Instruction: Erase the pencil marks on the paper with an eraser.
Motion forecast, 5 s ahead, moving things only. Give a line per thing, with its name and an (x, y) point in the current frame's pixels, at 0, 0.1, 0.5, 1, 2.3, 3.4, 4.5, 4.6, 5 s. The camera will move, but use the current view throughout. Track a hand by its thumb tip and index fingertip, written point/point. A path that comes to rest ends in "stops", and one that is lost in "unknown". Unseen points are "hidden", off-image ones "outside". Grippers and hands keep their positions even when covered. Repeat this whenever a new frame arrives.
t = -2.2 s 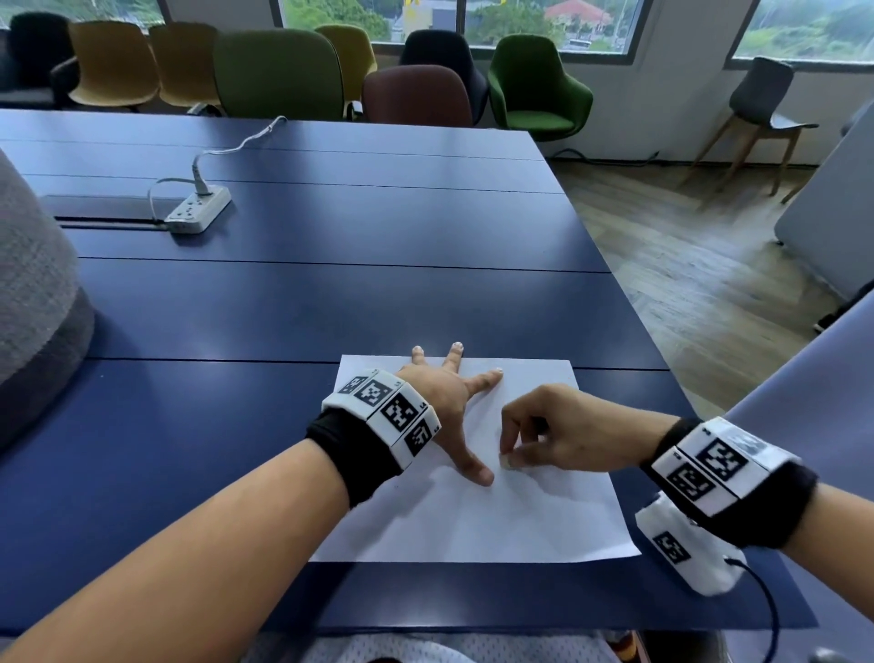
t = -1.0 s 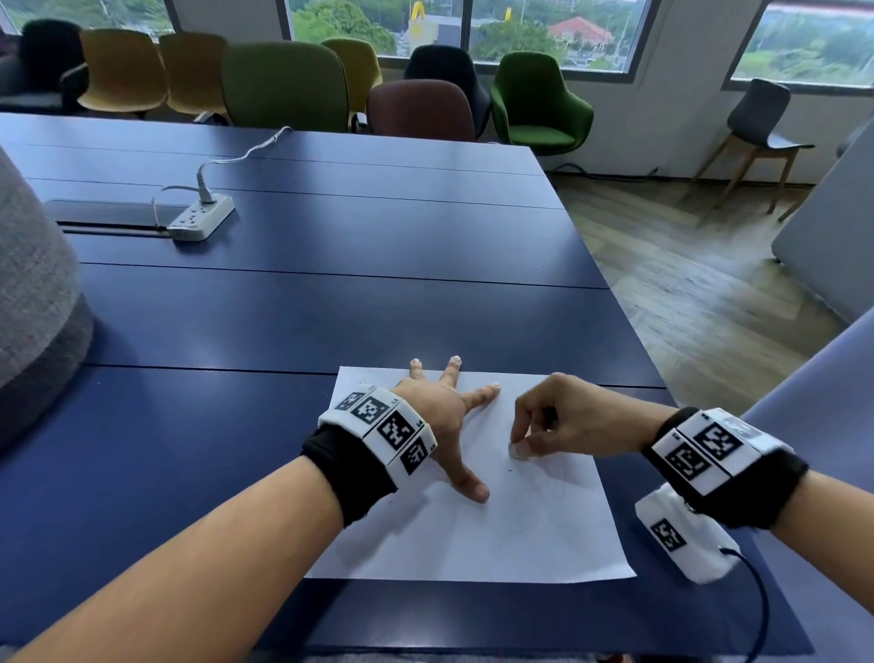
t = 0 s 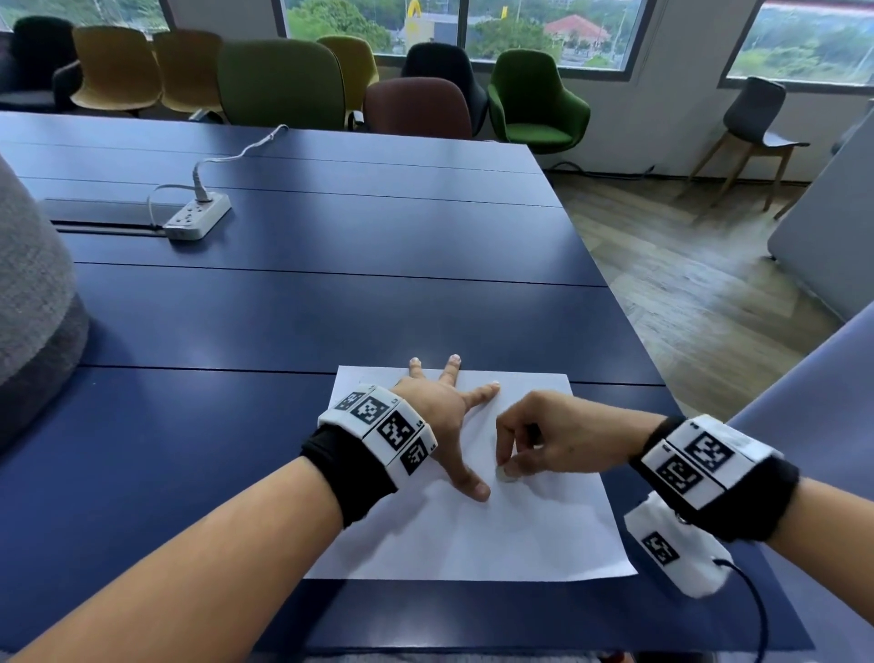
small white eraser: (503, 474) (504, 432) (504, 410) (499, 426) (532, 433) (523, 481) (552, 457) (536, 488) (522, 473)
right hand: (500, 471)/(506, 466) (502, 429)/(508, 424) (502, 408)/(505, 403) (501, 424)/(507, 420) (529, 432)/(538, 429) (517, 476)/(527, 468) (545, 453)/(557, 455) (533, 483)/(542, 480) (517, 466)/(525, 458)

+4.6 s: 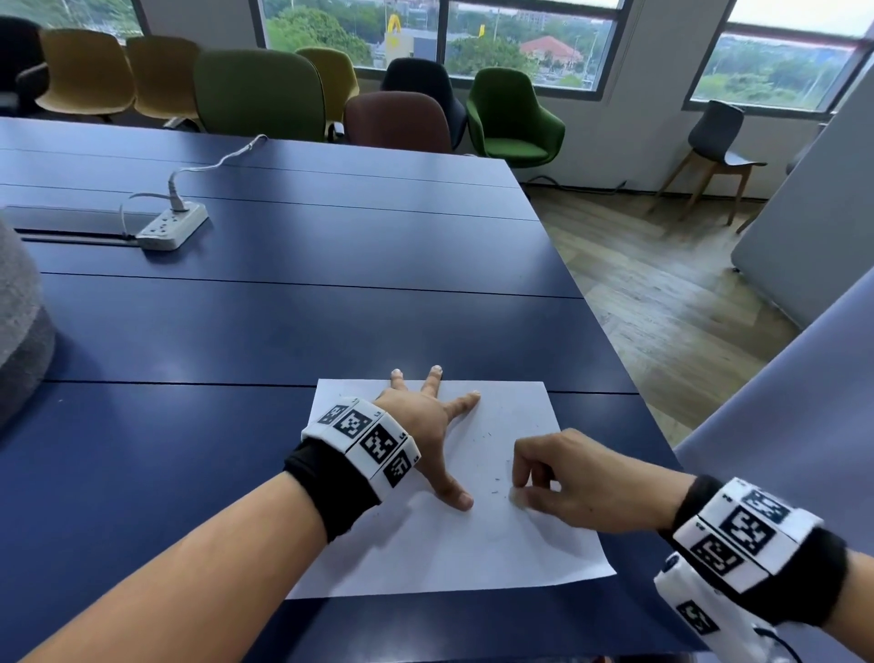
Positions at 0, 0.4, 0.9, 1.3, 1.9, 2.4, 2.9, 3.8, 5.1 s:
white sheet of paper: (441, 483) (441, 483) (441, 483) (441, 483) (441, 483) (441, 483) (441, 483) (424, 484) (406, 493)
small white eraser: (516, 498) (502, 482) (486, 468) (506, 524) (515, 522) (504, 511) (485, 529) (501, 434) (487, 434)
left hand: (465, 512)/(475, 389) (466, 511)/(476, 388) (467, 511)/(477, 389) (466, 510)/(475, 389) (467, 509)/(475, 388) (465, 511)/(475, 389) (465, 509)/(475, 388) (446, 512)/(461, 389) (447, 518)/(469, 396)
right hand: (512, 493)/(521, 490) (497, 476)/(505, 468) (485, 467)/(489, 464) (504, 521)/(505, 517) (513, 520)/(517, 517) (499, 505)/(508, 502) (481, 518)/(486, 514) (499, 433)/(509, 431) (483, 431)/(487, 427)

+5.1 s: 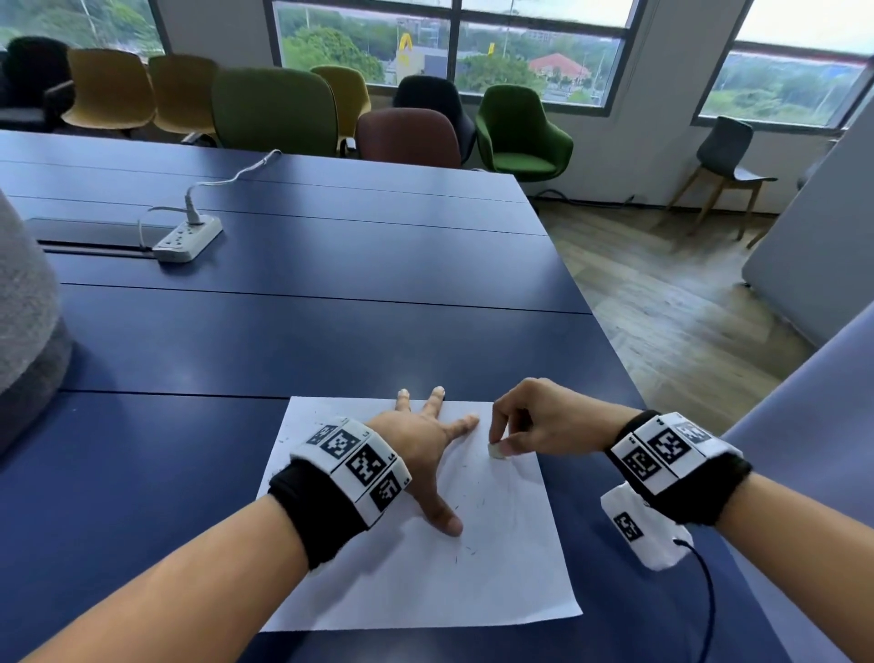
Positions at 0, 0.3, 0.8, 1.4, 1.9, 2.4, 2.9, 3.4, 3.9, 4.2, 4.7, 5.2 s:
small white eraser: (494, 451) (489, 453) (500, 432) (503, 437) (509, 466) (508, 442) (493, 468) (501, 486) (513, 472) (515, 475) (508, 533) (494, 520)
right hand: (491, 448)/(495, 444) (485, 450)/(489, 447) (495, 430)/(501, 427) (500, 437)/(508, 432) (506, 464)/(516, 462) (504, 440)/(511, 439) (489, 464)/(498, 460) (500, 483)/(505, 480) (507, 469)/(516, 466) (510, 474)/(518, 473) (505, 524)/(508, 521) (490, 519)/(495, 516)

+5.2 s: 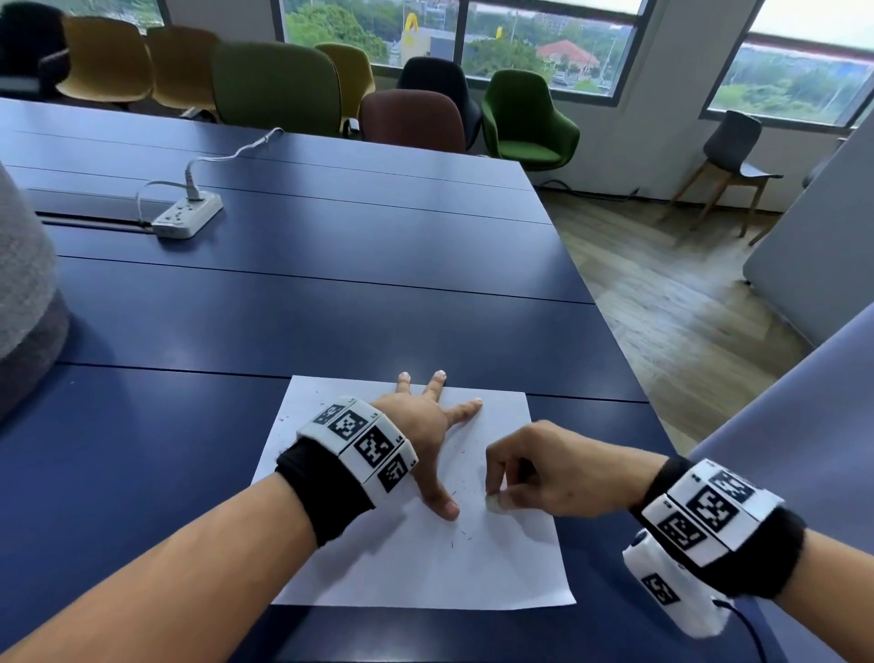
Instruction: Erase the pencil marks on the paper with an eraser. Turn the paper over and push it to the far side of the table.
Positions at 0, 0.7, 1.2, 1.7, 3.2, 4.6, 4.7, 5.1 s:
white sheet of paper: (407, 493) (407, 493) (407, 493) (407, 493) (404, 449) (376, 308) (381, 296) (421, 294)
small white eraser: (493, 503) (485, 524) (497, 381) (528, 377) hidden (524, 361) stops
left hand: (449, 521)/(478, 396) (449, 520)/(476, 396) (449, 519)/(465, 390) (447, 520)/(457, 384) (279, 357)/(280, 365) (213, 204)/(223, 205) (216, 170)/(223, 176) (319, 186)/(321, 191)
right hand: (489, 502)/(494, 499) (481, 522)/(486, 517) (491, 382)/(505, 383) (522, 371)/(537, 374) (502, 360)/(502, 356) (547, 280)/(557, 248) (555, 308)/(567, 295) (540, 372)/(545, 378)

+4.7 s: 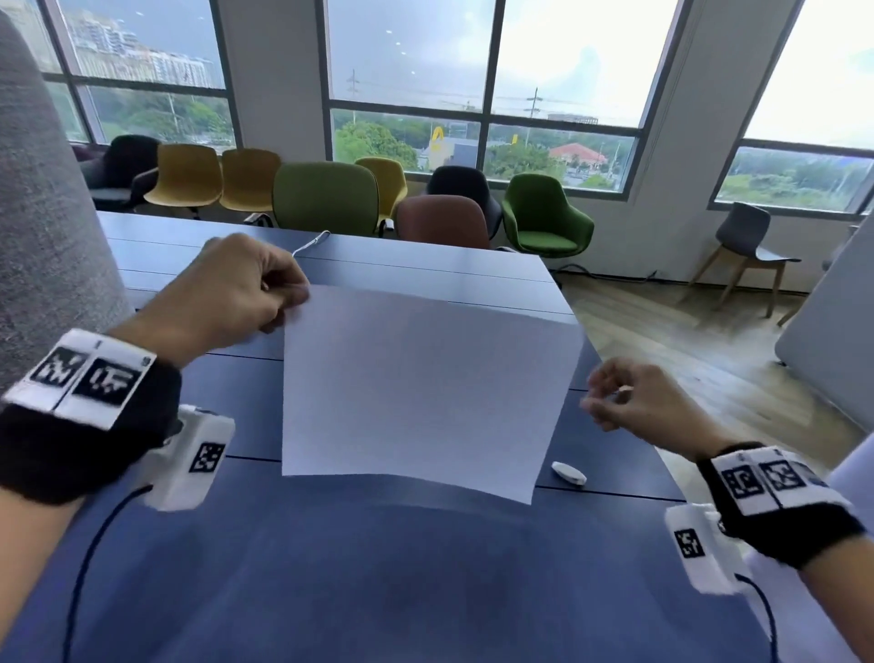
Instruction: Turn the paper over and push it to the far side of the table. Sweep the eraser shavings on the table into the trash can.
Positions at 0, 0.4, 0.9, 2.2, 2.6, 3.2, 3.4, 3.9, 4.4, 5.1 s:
white sheet of paper: (423, 394) (454, 386) (460, 401) (475, 414) stops
left hand: (298, 294)/(304, 300) (370, 294)/(371, 298) (390, 339)/(392, 340) (500, 581)/(460, 508) (353, 565)/(294, 502) (536, 608)/(473, 537) (346, 526)/(292, 475) (666, 662)/(565, 551) (387, 563)/(318, 510) (332, 592)/(260, 545)
right hand: (583, 406)/(593, 394) (572, 466)/(578, 473) (548, 410)/(544, 418) unknown

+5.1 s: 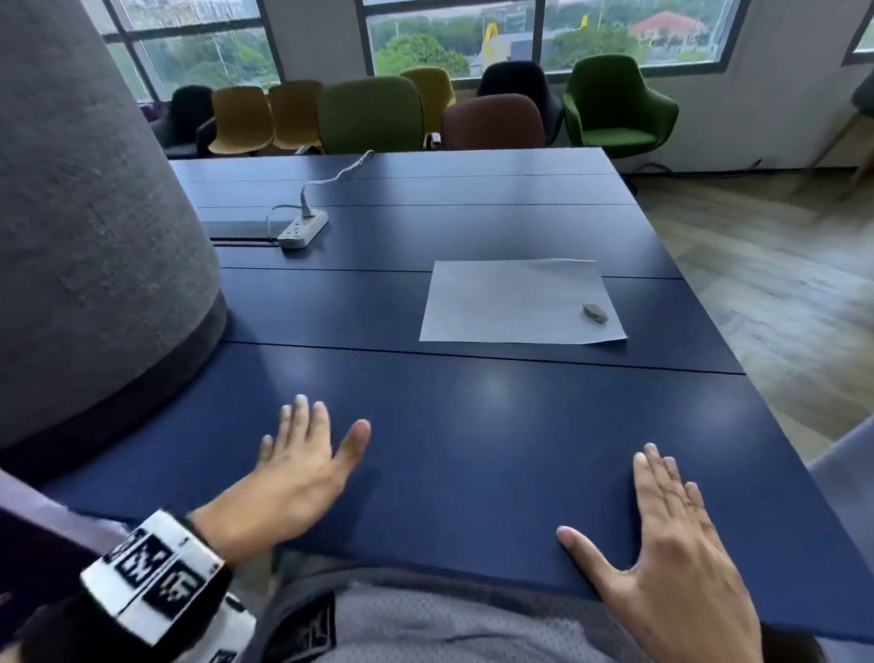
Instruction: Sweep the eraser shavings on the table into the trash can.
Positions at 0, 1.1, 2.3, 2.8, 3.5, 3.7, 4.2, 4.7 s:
left hand: (373, 424)/(321, 404) (500, 441)/(446, 384) (504, 403)/(478, 379) (564, 405)/(527, 359) (569, 314)/(583, 310) (627, 342)/(612, 341) (615, 357)/(604, 353) (659, 385)/(614, 377)
right hand: (563, 532)/(623, 476) (557, 528)/(612, 462) (587, 486)/(615, 422) (577, 479)/(616, 420) (540, 540)/(572, 483) (592, 498)/(617, 429) (582, 491)/(603, 423) (557, 534)/(572, 447)

